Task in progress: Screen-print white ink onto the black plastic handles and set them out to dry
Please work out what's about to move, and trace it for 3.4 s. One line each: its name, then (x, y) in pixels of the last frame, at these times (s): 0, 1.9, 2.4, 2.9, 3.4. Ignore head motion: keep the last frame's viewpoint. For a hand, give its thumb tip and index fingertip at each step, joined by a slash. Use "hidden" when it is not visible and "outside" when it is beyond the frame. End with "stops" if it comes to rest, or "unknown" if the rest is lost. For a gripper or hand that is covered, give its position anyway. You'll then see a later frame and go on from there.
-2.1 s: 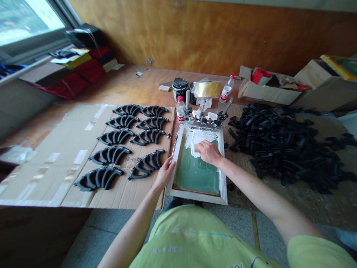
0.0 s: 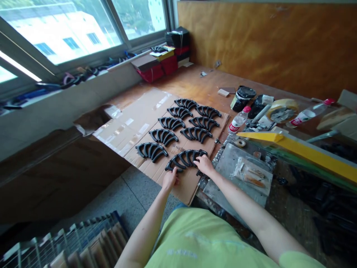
screen-printing frame with green mesh: (298, 153) (298, 153) (308, 168) (250, 189) (245, 185)
small ink-covered squeegee: hidden hidden hidden (297, 145) (258, 176)
nested bunch of black handles: (185, 159) (201, 153) stops
left hand: (177, 167)/(178, 174) (217, 160)/(212, 158) (254, 127)/(254, 131) (229, 170)/(223, 160) (224, 170)/(222, 163)
right hand: (195, 162)/(196, 159) (312, 187)/(316, 181) (255, 179)/(250, 174) (284, 160)/(292, 147) (265, 181)/(258, 183)

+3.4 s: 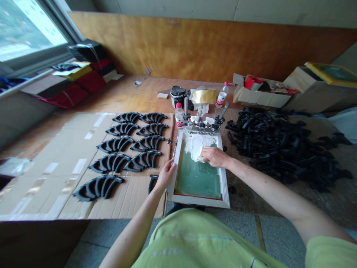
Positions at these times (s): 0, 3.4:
screen-printing frame with green mesh: (199, 167) (203, 160)
left hand: (176, 164)/(175, 159) (167, 144)/(175, 147)
right hand: (206, 157)/(203, 160) (229, 142)/(223, 137)

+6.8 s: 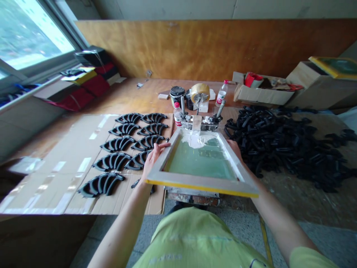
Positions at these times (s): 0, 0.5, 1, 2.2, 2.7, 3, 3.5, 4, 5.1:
screen-printing frame with green mesh: (200, 159) (196, 164) (195, 166) (204, 130) (204, 130) (205, 129) (197, 165) (196, 165) (203, 131)
small ink-covered squeegee: hidden (196, 142) (196, 154) hidden hidden hidden (194, 135) (195, 150) hidden
black plastic handle: hidden hidden hidden (134, 181) (132, 191) stops
black plastic handle: hidden hidden hidden (235, 157) (201, 152) (196, 152) hidden hidden (176, 162)
left hand: (158, 145)/(170, 146) (174, 165)/(172, 159) (173, 165)/(172, 160) (140, 184)/(144, 188) (138, 162)/(142, 169) (156, 122)/(171, 127) (173, 166)/(169, 159) (172, 166)/(171, 160) (181, 166)/(186, 171)
right hand: (222, 145)/(218, 142) (199, 145)/(197, 146) (201, 155)/(196, 155) (230, 155)/(233, 152) (206, 155)/(202, 152) (201, 155)/(198, 150) (195, 137)/(194, 133) (201, 152)/(196, 153) (190, 169)/(186, 168)

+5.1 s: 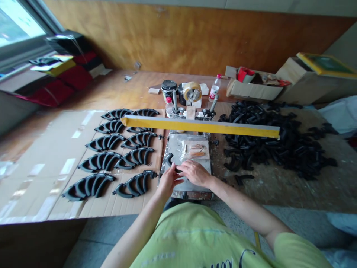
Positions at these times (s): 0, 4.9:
large flat cardboard sheet: (83, 162) (94, 152)
black plastic handle: (179, 170) (192, 149)
left hand: (175, 164)/(180, 168) (91, 195)/(93, 194)
right hand: (185, 166)/(180, 166) (137, 146)/(137, 144)

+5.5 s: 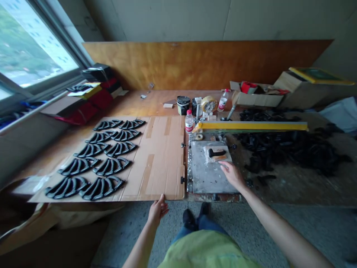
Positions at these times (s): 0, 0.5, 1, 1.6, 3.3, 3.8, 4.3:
screen-printing frame with green mesh: (245, 127) (227, 129) (216, 167) (216, 164) (235, 130) (235, 130) (226, 161)
small ink-covered squeegee: hidden hidden (223, 123) (213, 148) hidden hidden hidden
large flat cardboard sheet: (126, 156) (139, 153) stops
black plastic handle: (216, 153) (216, 154) hidden hidden (188, 159) (179, 169) (179, 169)
left hand: (165, 195)/(163, 202) (190, 128)/(192, 127) (200, 162)/(193, 158) (199, 165)/(194, 162) (193, 162)/(193, 168) (187, 138)/(188, 140) (196, 151)/(197, 150)
right hand: (221, 166)/(218, 163) (219, 159)/(218, 150) (221, 134)/(219, 123) (216, 149)/(215, 151) (243, 160)/(238, 161) (230, 156)/(227, 154) (238, 143)/(233, 142)

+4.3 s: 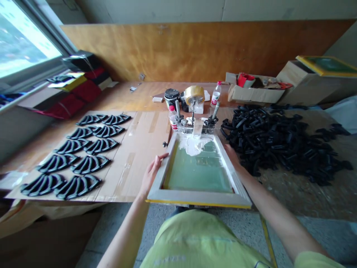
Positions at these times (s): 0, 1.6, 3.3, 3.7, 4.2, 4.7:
screen-printing frame with green mesh: (197, 168) (202, 138) hidden (194, 167) (194, 168) (204, 131)
small ink-covered squeegee: hidden hidden (205, 121) (194, 156) (191, 151) hidden
black plastic handle: hidden (199, 155) (144, 175) (144, 175) (144, 175) hidden
left hand: (160, 157)/(167, 155) (155, 132)/(164, 129) unknown
right hand: (219, 146)/(216, 144) (208, 151)/(207, 147) (212, 135)/(210, 128) (198, 155)/(196, 157) (193, 153)/(190, 149) (215, 141)/(214, 140)

